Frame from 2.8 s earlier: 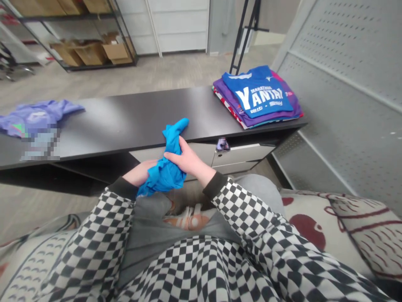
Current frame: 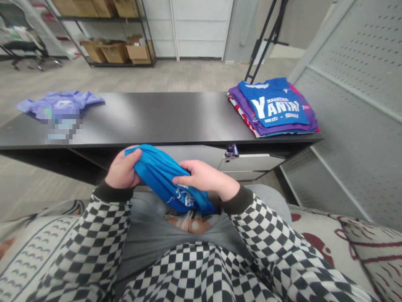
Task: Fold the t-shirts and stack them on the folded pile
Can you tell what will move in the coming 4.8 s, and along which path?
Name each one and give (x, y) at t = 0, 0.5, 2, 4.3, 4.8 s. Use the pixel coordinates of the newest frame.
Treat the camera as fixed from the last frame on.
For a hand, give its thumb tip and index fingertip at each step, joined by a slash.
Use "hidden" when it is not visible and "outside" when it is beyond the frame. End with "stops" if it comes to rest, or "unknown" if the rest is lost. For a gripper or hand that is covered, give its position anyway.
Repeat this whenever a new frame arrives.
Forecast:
bright blue Dalian marathon t-shirt: (165, 179) (153, 161) (170, 134) stops
left hand: (142, 147)/(148, 152) (89, 120)/(86, 133) (164, 118)/(159, 108) (158, 114)/(160, 112) (158, 113)/(160, 112)
right hand: (171, 181)/(175, 179) (197, 154)/(203, 151) (211, 113)/(211, 107) (221, 95)/(218, 97) (211, 101)/(214, 95)

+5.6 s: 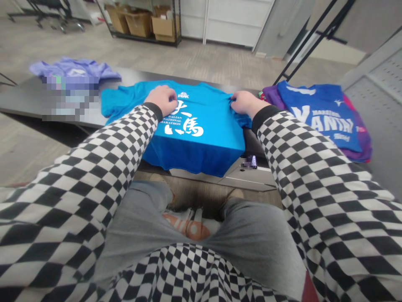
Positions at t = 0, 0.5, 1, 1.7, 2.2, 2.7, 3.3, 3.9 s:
left hand: (175, 102)/(176, 103) (176, 102)/(175, 102) (177, 104)/(178, 103) (176, 103)/(176, 103) (176, 105)/(177, 103) (176, 105)/(177, 103) (176, 104)/(176, 103) (183, 105)/(183, 97)
right hand: (228, 104)/(229, 101) (229, 107)/(233, 99) (234, 108)/(235, 105) (230, 112)/(228, 105) (228, 115)/(237, 101) (231, 113)/(242, 104) (228, 106)/(230, 98) (224, 111)/(226, 100)

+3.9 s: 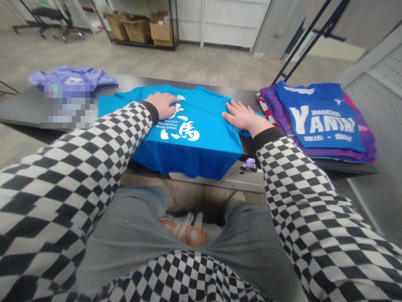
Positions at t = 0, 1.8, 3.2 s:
bright blue Dalian marathon t-shirt: (183, 130) (190, 124) (189, 126)
right hand: (221, 114)/(223, 102) (223, 106)/(225, 98) (227, 105)/(235, 96)

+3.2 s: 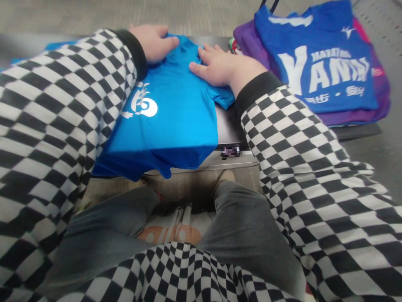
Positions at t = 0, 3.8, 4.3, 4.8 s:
bright blue Dalian marathon t-shirt: (144, 109) (126, 109) stops
left hand: (179, 41)/(169, 34) (51, 60)/(32, 53) (47, 50)/(33, 60) (56, 60)/(37, 50)
right hand: (187, 65)/(198, 46) (184, 71)/(185, 55) (190, 64)/(201, 65) (186, 73)/(189, 50)

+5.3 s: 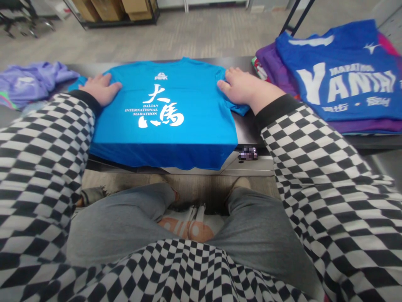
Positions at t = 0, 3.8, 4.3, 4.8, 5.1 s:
left hand: (122, 81)/(111, 76) (140, 71)/(130, 73) (167, 74)/(149, 83) (186, 77)/(173, 79) (204, 81)/(188, 77)
right hand: (217, 82)/(223, 73) (217, 77)/(225, 64) (218, 72)/(224, 61) (220, 69)/(225, 62) (219, 74)/(223, 70)

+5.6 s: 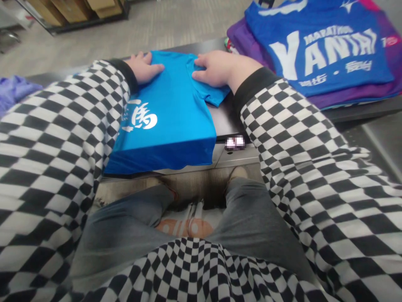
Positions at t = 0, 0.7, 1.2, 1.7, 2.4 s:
bright blue Dalian marathon t-shirt: (139, 116) (146, 119) (149, 121) (145, 122) (124, 125)
left hand: (166, 63)/(148, 55) (179, 56)/(163, 48) (199, 64)/(187, 54) (186, 62)/(178, 51) (141, 180)/(149, 170)
right hand: (194, 77)/(195, 66) (194, 76)/(197, 67) (194, 75)/(196, 63) (197, 72)/(198, 61) (152, 207)/(145, 206)

